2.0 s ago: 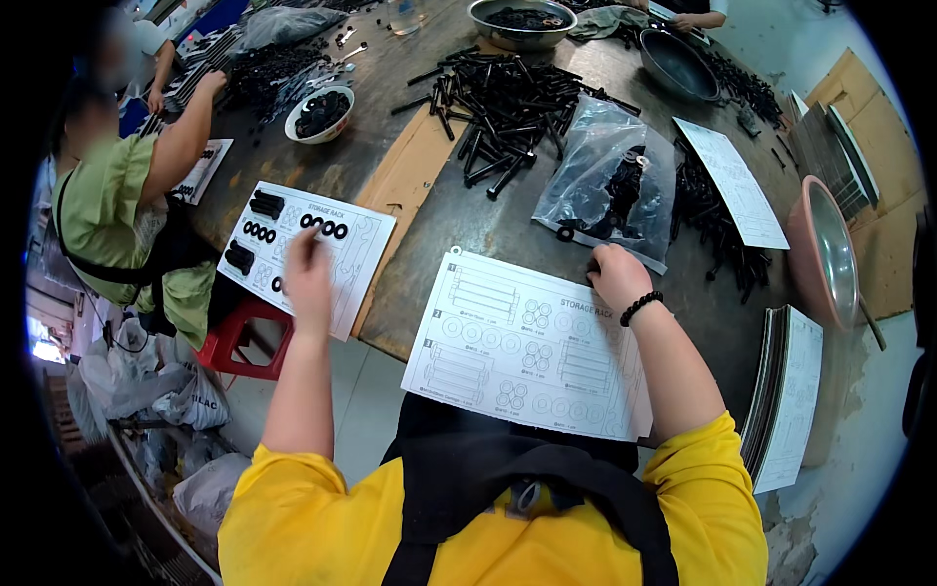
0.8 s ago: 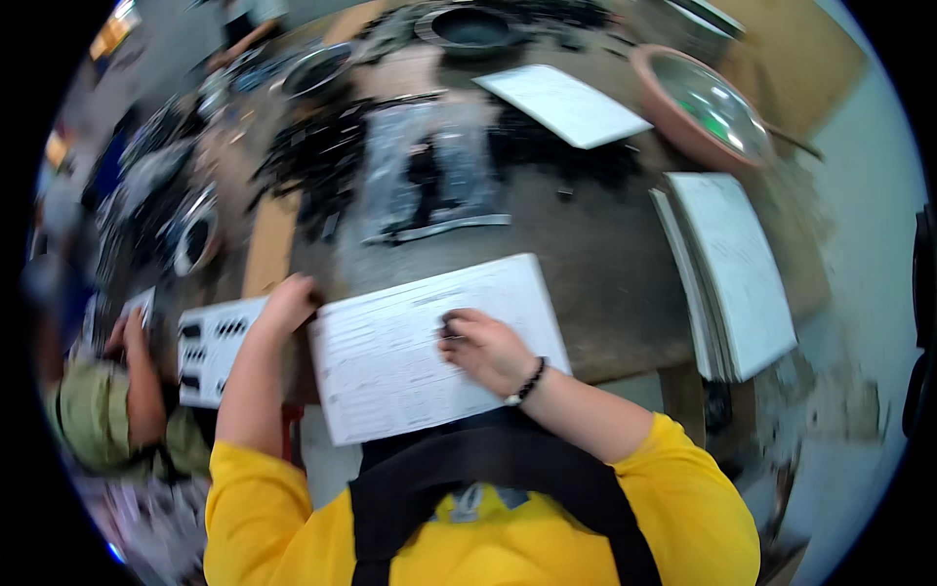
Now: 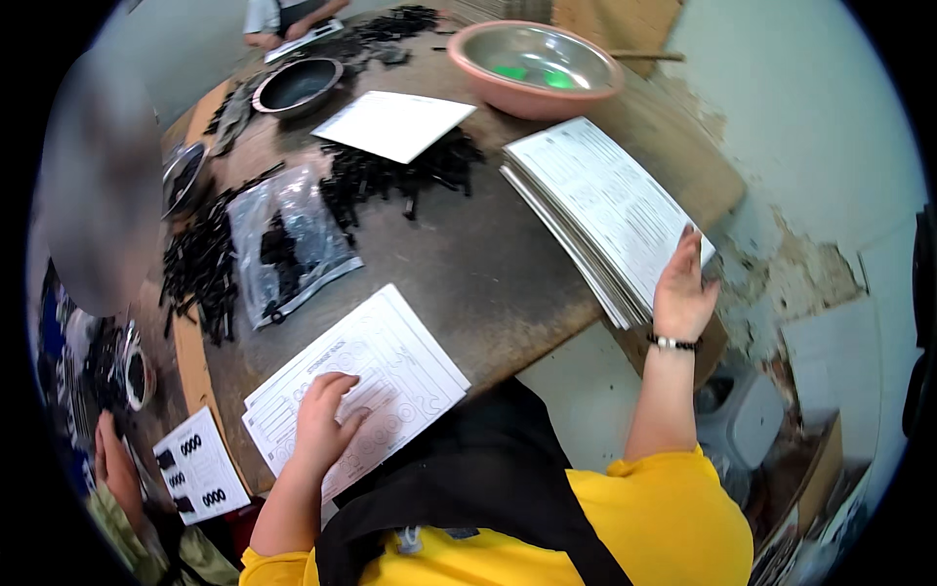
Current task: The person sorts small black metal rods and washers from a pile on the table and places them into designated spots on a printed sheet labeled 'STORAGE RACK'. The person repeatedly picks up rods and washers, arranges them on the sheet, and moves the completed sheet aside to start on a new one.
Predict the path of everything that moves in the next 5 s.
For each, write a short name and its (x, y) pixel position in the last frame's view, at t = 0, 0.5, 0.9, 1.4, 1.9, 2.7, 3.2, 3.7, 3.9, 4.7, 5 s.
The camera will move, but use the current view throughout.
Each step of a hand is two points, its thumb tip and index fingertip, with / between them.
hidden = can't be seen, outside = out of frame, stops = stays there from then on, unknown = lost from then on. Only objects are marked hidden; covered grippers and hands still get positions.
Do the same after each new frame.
bunch of black bolts: hidden hidden hidden hidden hidden (449, 214) (325, 326) (316, 400) (318, 413) (328, 426) (324, 440)
left hand: (363, 413)/(354, 384) (390, 454)/(402, 407) (405, 443)/(396, 390) (388, 414)/(375, 378) (387, 408)/(376, 378) (415, 440)/(406, 391) (343, 375)/(307, 333) (304, 421)/(298, 400) (299, 431)/(293, 422) (323, 449)/(315, 428) (309, 449)/(306, 427)
right hand: (721, 274)/(695, 232) (540, 248)/(543, 226) (458, 213)/(461, 187) (435, 189)/(437, 159) (441, 180)/(433, 172) (458, 204)/(453, 203) (311, 337)/(313, 334) (318, 416)/(324, 414) (323, 416)/(332, 407) (330, 430)/(326, 420) (331, 458)/(318, 446)

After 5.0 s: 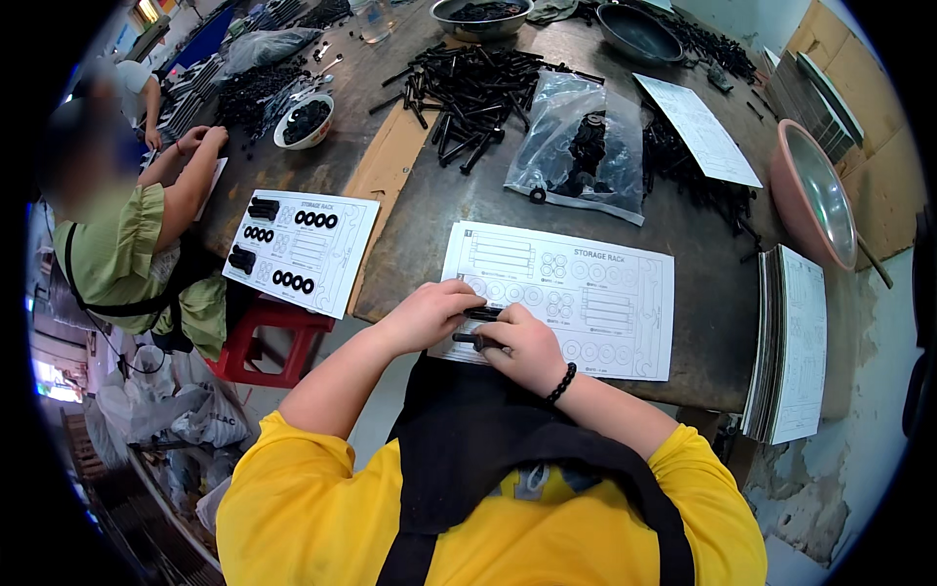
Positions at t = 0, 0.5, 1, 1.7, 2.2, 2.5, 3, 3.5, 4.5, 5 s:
pair of black washers: hidden hidden hidden hidden hidden hidden hidden hidden (595, 171) (615, 264)
pair of black washers: hidden hidden hidden hidden hidden hidden hidden (539, 191) (551, 171) (549, 172)
left hand: (460, 322)/(478, 302) (466, 342)/(470, 325) (465, 336)/(471, 316) (481, 353)/(490, 313) (477, 354)/(483, 314) (453, 329)/(474, 315) (462, 311)/(454, 310) (524, 220)/(532, 204) (551, 183)/(552, 171) (548, 172)/(541, 167)
right hand: (485, 348)/(484, 329) (484, 351)/(482, 322) (497, 359)/(501, 346) (550, 312)/(525, 284) (511, 353)/(512, 345) (512, 357)/(516, 359) (516, 361)/(514, 354) (578, 223)/(569, 211) (589, 167)/(590, 174) (616, 257)/(619, 260)

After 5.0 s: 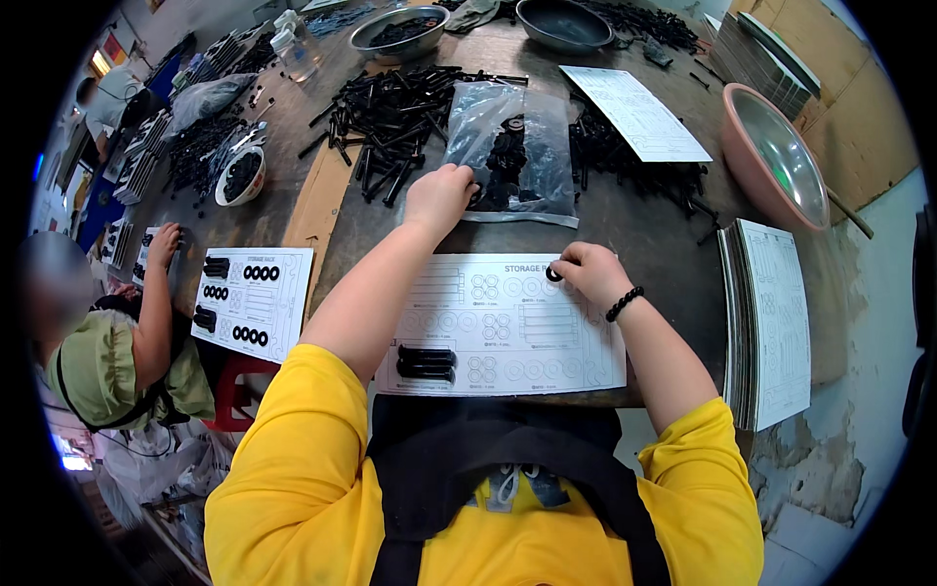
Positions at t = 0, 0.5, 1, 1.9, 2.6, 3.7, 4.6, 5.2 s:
pair of black washers: (474, 189) (529, 281) (531, 284) (523, 286) stops
pair of black washers: hidden hidden hidden hidden (485, 184) (434, 274) (429, 321) (421, 320)
pair of black washers: hidden hidden hidden hidden (512, 181) (473, 300) (445, 321) (456, 319)
left hand: (474, 189)/(466, 185) (526, 281)/(518, 273) (509, 295)/(529, 288) (479, 238)/(491, 223) (483, 194)/(483, 185) (425, 271)/(425, 266) (403, 330)/(427, 321) (392, 333)/(412, 323)
right hand: (555, 265)/(562, 266) (557, 277)/(571, 276) (563, 296)/(553, 289) (566, 252)/(560, 244) (510, 183)/(514, 178) (482, 301)/(480, 293) (472, 330)/(460, 320) (487, 330)/(476, 324)

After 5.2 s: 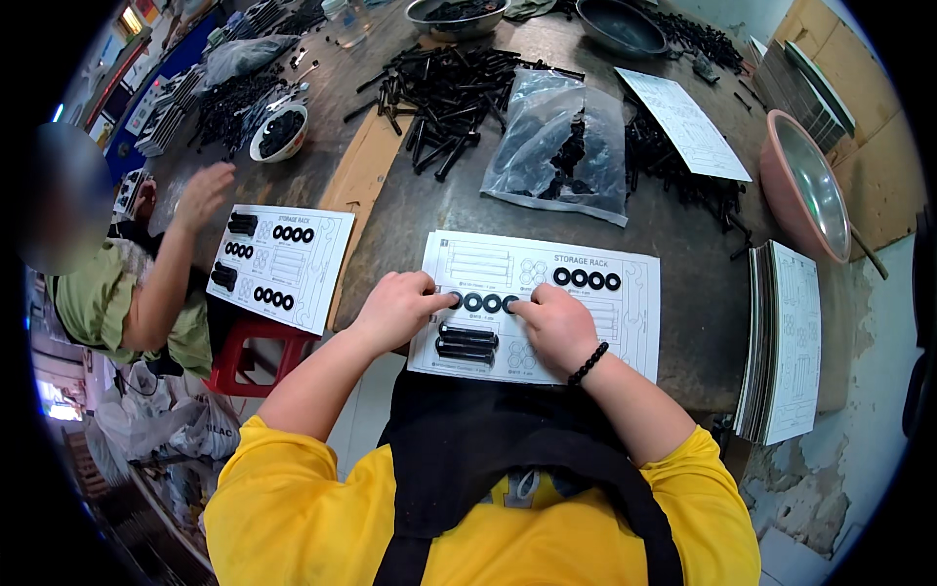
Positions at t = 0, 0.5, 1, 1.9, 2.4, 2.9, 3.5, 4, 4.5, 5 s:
pair of black washers: hidden hidden (552, 182) (490, 179) (478, 253) (557, 353) (570, 358) stops
pair of black washers: hidden hidden (570, 181) (551, 188) (552, 186) (593, 346) (589, 361) (598, 361) stops
left hand: (429, 311)/(452, 303) (537, 211)/(554, 189) (542, 193)/(547, 182) (490, 185)/(492, 186) (473, 261)/(476, 250) (550, 357)/(549, 348) (540, 368)/(565, 362) (526, 367)/(548, 362) (492, 266)/(500, 243) (454, 165)/(424, 132)
right hand: (527, 318)/(517, 310) (585, 195)/(573, 186) (572, 193)/(572, 182) (547, 199)/(553, 197) (549, 189)/(552, 188) (601, 344)/(599, 343) (599, 374)/(591, 366) (618, 372)/(608, 366) (642, 327)/(634, 318) (638, 333)/(630, 325)

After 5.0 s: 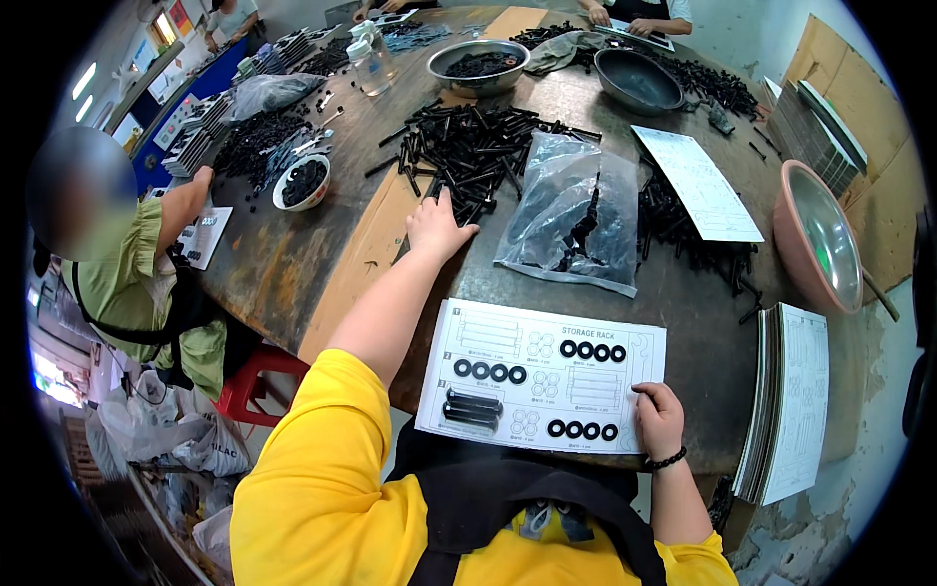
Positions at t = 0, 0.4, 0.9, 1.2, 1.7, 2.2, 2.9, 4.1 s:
bunch of black bolts: hidden (446, 203) (444, 206) (476, 224) (545, 305) (500, 319) (474, 317) (260, 257)
left hand: (470, 227)/(442, 192) (439, 213)/(448, 198) (439, 214)/(442, 204) (471, 249)/(472, 233) (494, 301)/(506, 276) (461, 339)/(463, 315) (464, 333)/(473, 307) (400, 375)/(393, 361)
right hand: (641, 398)/(635, 391) (639, 403)/(634, 396) (638, 398)/(632, 393) (614, 376)/(609, 363) (558, 304)/(562, 297) (529, 299)/(528, 300) (482, 343)/(478, 338) (656, 402)/(657, 384)

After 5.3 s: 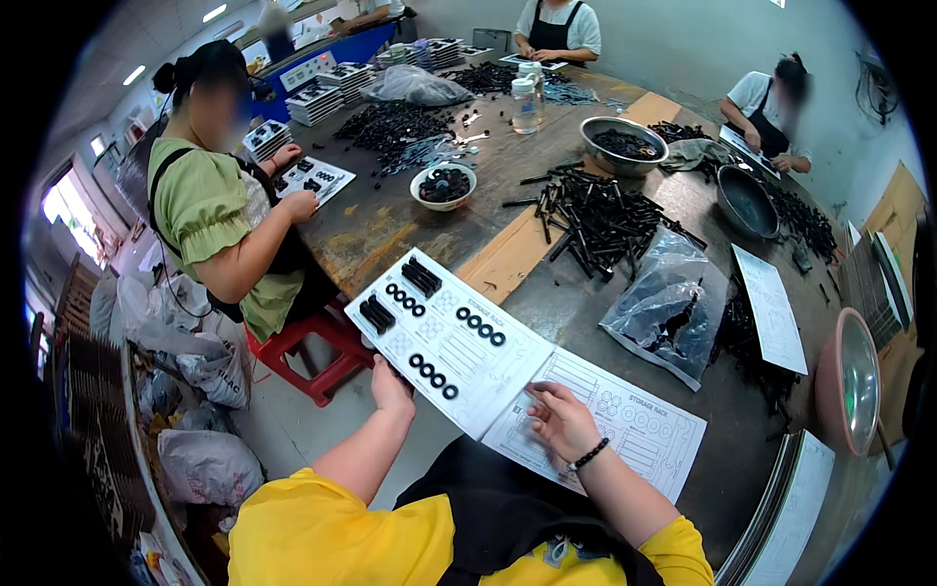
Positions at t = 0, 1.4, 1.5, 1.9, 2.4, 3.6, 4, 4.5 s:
printed STORAGE RACK sheet: (447, 340) (387, 281) stops
bunch of black bolts: hidden hidden hidden hidden (592, 268) (632, 389) (636, 400) (631, 402)
left hand: (378, 353)/(394, 343) (546, 178)/(532, 153) (592, 219)/(583, 194) (600, 254)/(594, 234) (596, 263)/(590, 245) (610, 404)/(616, 401) (577, 384)/(585, 374) (590, 351)/(593, 338)
right hand: (546, 394)/(535, 386) (642, 427)/(641, 420) (641, 426)/(640, 419) (638, 430)/(637, 423) (640, 428)/(639, 421) (628, 403)/(629, 377) (652, 395)/(642, 389) (627, 397)/(622, 400)

